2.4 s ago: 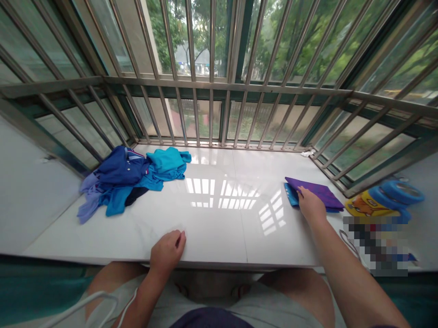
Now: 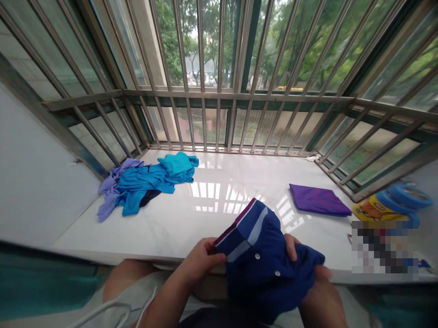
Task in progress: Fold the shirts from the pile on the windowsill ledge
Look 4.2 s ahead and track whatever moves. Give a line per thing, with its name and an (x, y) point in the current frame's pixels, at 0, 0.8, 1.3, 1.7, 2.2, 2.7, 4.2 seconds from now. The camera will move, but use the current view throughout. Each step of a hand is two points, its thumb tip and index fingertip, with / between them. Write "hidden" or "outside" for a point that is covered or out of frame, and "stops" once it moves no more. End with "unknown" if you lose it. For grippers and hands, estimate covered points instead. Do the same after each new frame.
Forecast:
navy polo shirt with striped collar: (267, 262) (225, 275) (225, 261) (230, 223) (233, 226) (225, 229) (216, 225)
left hand: (228, 260)/(232, 248) (189, 267)/(200, 260) (152, 241)/(156, 243) (189, 169)/(189, 161) (210, 216)/(208, 202) (245, 209)/(247, 204) (261, 214)/(256, 210)
right hand: (298, 260)/(280, 254) (270, 281)/(267, 281) (307, 272)/(301, 264) (274, 169)/(278, 162) (257, 220)/(260, 209) (296, 221)/(300, 227) (293, 250)/(286, 238)

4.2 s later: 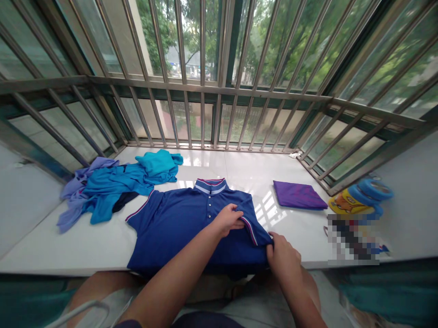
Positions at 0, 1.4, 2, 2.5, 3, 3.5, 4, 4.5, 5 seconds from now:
navy polo shirt with striped collar: (198, 228) (195, 229) (198, 229) (205, 229) (216, 229) (220, 227) (224, 226) (217, 228) (216, 226)
left hand: (246, 213)/(241, 209) (248, 236)/(253, 232) (258, 259)/(252, 242) (259, 246)/(256, 230) (149, 220)/(140, 223) (181, 231)/(184, 217) (164, 238)/(171, 230) (147, 235)/(156, 231) (179, 209)/(179, 197)
right hand: (275, 247)/(269, 235) (266, 246)/(262, 237) (252, 218)/(252, 207) (251, 201)/(252, 192) (248, 188)/(250, 181) (215, 201)/(214, 195) (176, 196)/(182, 192) (168, 192)/(170, 188) (199, 236)/(193, 225)

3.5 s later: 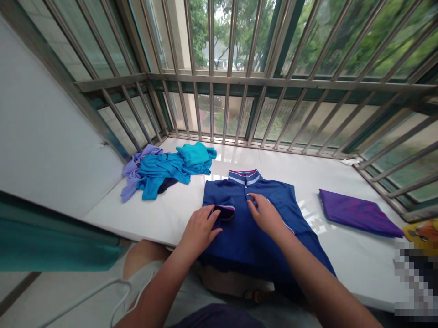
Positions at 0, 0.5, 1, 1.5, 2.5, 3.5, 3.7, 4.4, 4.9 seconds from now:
navy polo shirt with striped collar: (255, 228) (257, 228) (250, 227) (248, 225) (242, 231) (239, 234) (239, 234) (240, 222) (240, 223)
left hand: (215, 223)/(218, 210) (198, 226)/(204, 220) (184, 219)/(191, 218) (212, 201)/(211, 190) (198, 193)/(203, 193) (193, 201)/(199, 196) (197, 195)/(199, 191) (208, 170)/(207, 169) (211, 188)/(211, 186)
right hand: (250, 200)/(248, 193) (209, 189)/(214, 185) (203, 183)/(204, 180) (231, 231)/(225, 220) (274, 209)/(266, 206) (299, 214)/(289, 210) (290, 206)/(282, 200) (285, 182)/(283, 179) (296, 213)/(294, 209)

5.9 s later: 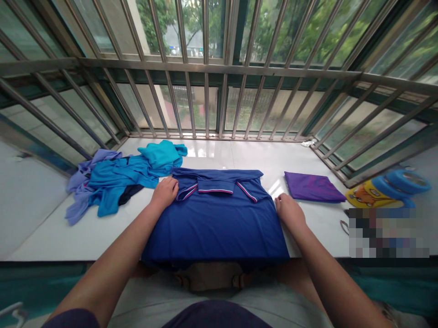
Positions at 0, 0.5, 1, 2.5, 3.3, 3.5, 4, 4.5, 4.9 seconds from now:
left hand: (177, 183)/(178, 185) (181, 174)/(183, 171) (171, 178)/(174, 177) (185, 213)/(189, 198) (150, 237)/(155, 231) (155, 231)/(160, 222) (162, 216)/(166, 207) (184, 186)/(186, 176) (181, 170)/(178, 170)
right hand: (276, 197)/(277, 200) (253, 176)/(248, 169) (267, 179)/(262, 176) (238, 192)/(237, 180) (270, 216)/(271, 204) (285, 230)/(289, 224) (291, 216)/(292, 218) (259, 191)/(257, 176) (264, 175)/(262, 173)

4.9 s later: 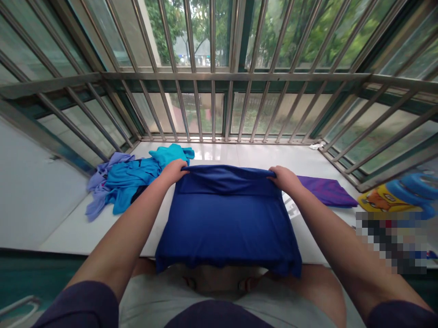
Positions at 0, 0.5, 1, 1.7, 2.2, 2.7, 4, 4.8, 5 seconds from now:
navy polo shirt with striped collar: (228, 219) (230, 230) (229, 232) (232, 216) (232, 238) (230, 216) (213, 216) (208, 229) (228, 209)
left hand: (189, 172)/(186, 172) (166, 236)/(175, 223) (193, 206)/(196, 197) (181, 218)/(188, 215) (186, 223)/(190, 212) (168, 229)/(180, 222) (180, 212)/(192, 214) (148, 215)/(156, 215) (150, 215)/(157, 215)
right hand: (270, 178)/(269, 176) (296, 241)/(282, 225) (261, 214)/(258, 195) (285, 219)/(275, 214) (274, 225)/(269, 209) (288, 230)/(275, 220) (227, 198)/(226, 195) (197, 252)/(193, 239) (245, 195)/(251, 191)

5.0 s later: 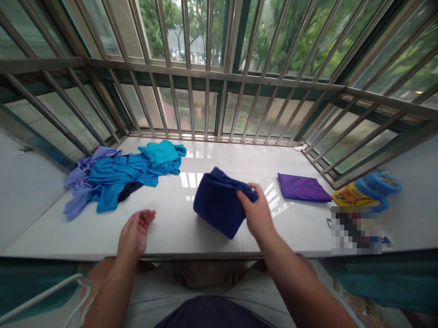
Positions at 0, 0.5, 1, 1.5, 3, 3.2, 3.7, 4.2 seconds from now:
navy polo shirt with striped collar: (222, 202) (291, 172) (286, 173) (303, 177) (307, 187) stops
turquoise shirt: (162, 154) (162, 154) (162, 154) (162, 154) (163, 154) (169, 157) (235, 224) (219, 242)
left hand: (138, 212)/(146, 212) (166, 216)/(168, 221) (168, 217)/(168, 222) (168, 217)/(169, 222) (168, 164)/(166, 163) (182, 174)/(184, 175) (216, 246)/(218, 241) (193, 245)/(196, 244)
right hand: (237, 190)/(242, 187) (303, 157)/(309, 156) (299, 161)/(305, 160) (329, 171)/(332, 167) (238, 232)/(238, 218) (239, 232)/(238, 218) (242, 238)/(238, 224) (244, 251)/(237, 246)

